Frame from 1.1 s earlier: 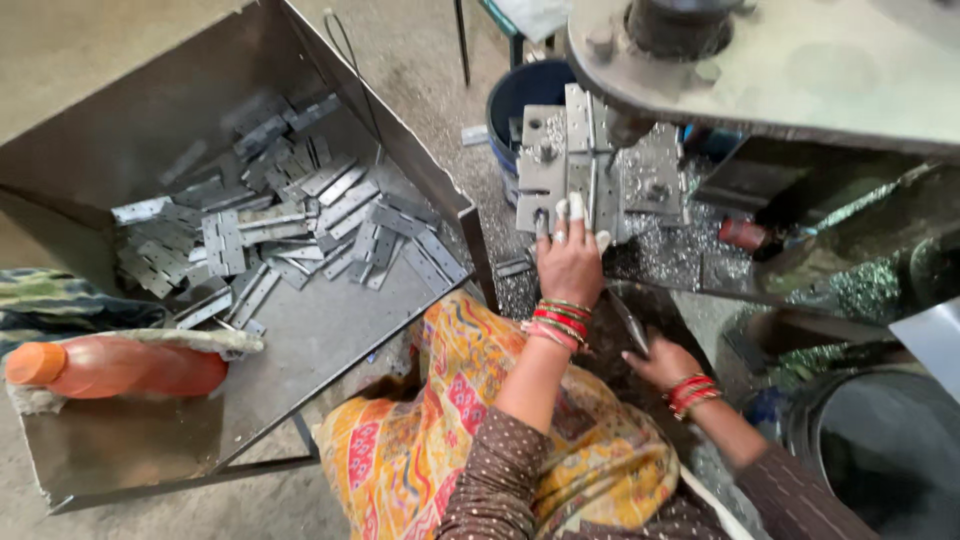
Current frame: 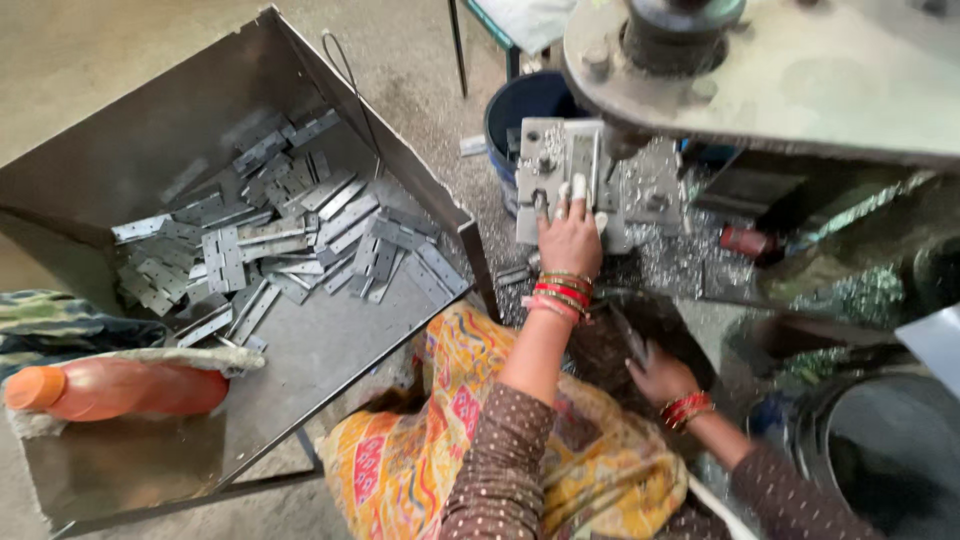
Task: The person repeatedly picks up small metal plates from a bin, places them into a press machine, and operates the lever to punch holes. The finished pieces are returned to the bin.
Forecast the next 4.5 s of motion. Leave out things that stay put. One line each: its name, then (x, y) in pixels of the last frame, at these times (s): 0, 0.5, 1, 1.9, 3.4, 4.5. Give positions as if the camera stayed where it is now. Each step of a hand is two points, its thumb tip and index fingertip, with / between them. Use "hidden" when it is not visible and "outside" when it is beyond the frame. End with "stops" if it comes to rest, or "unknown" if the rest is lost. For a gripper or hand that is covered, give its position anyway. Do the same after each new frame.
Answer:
perforated steel hinge plate: (590, 165) (588, 156) (587, 154) (599, 250) (591, 195) (593, 168)
left hand: (590, 223)/(585, 214) (583, 202)/(580, 196) (595, 251)/(582, 230) (591, 273)/(587, 257) (598, 237)/(585, 216) (592, 222)/(587, 216)
right hand: (620, 360)/(644, 348) (621, 360)/(645, 352) (637, 332)/(657, 313) (636, 328)/(657, 306) (621, 353)/(644, 347) (629, 349)/(656, 338)

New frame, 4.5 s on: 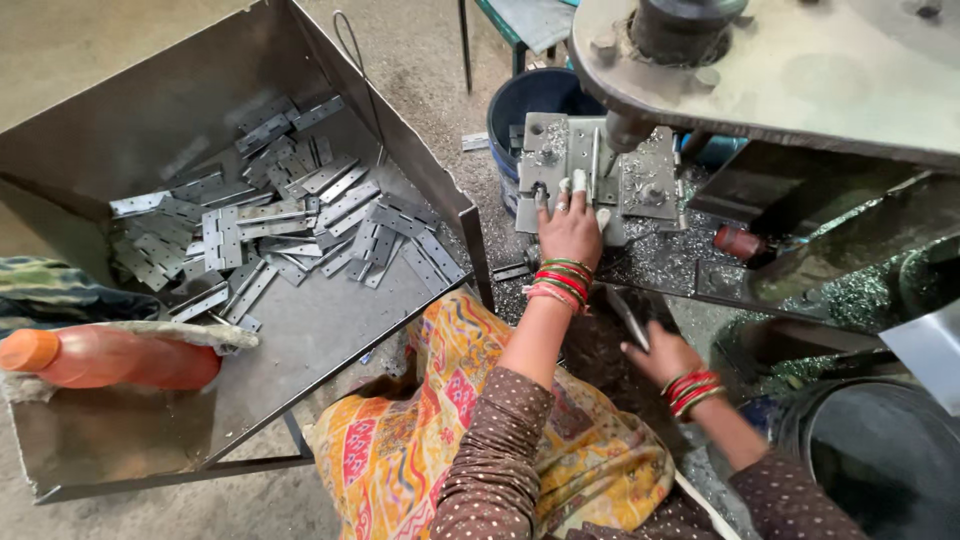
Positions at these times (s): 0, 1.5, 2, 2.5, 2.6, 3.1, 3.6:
steel press lever handle: (627, 320) hidden hidden hidden (693, 261) (710, 297) (737, 319)
perforated steel hinge plate: (594, 162) hidden hidden hidden (542, 157) stops
left hand: (590, 219)/(585, 212) (596, 266)/(597, 241) (562, 254)/(566, 212) (591, 280)/(595, 248) (587, 286)/(581, 256) (417, 244)/(379, 233) (403, 261)/(387, 253)

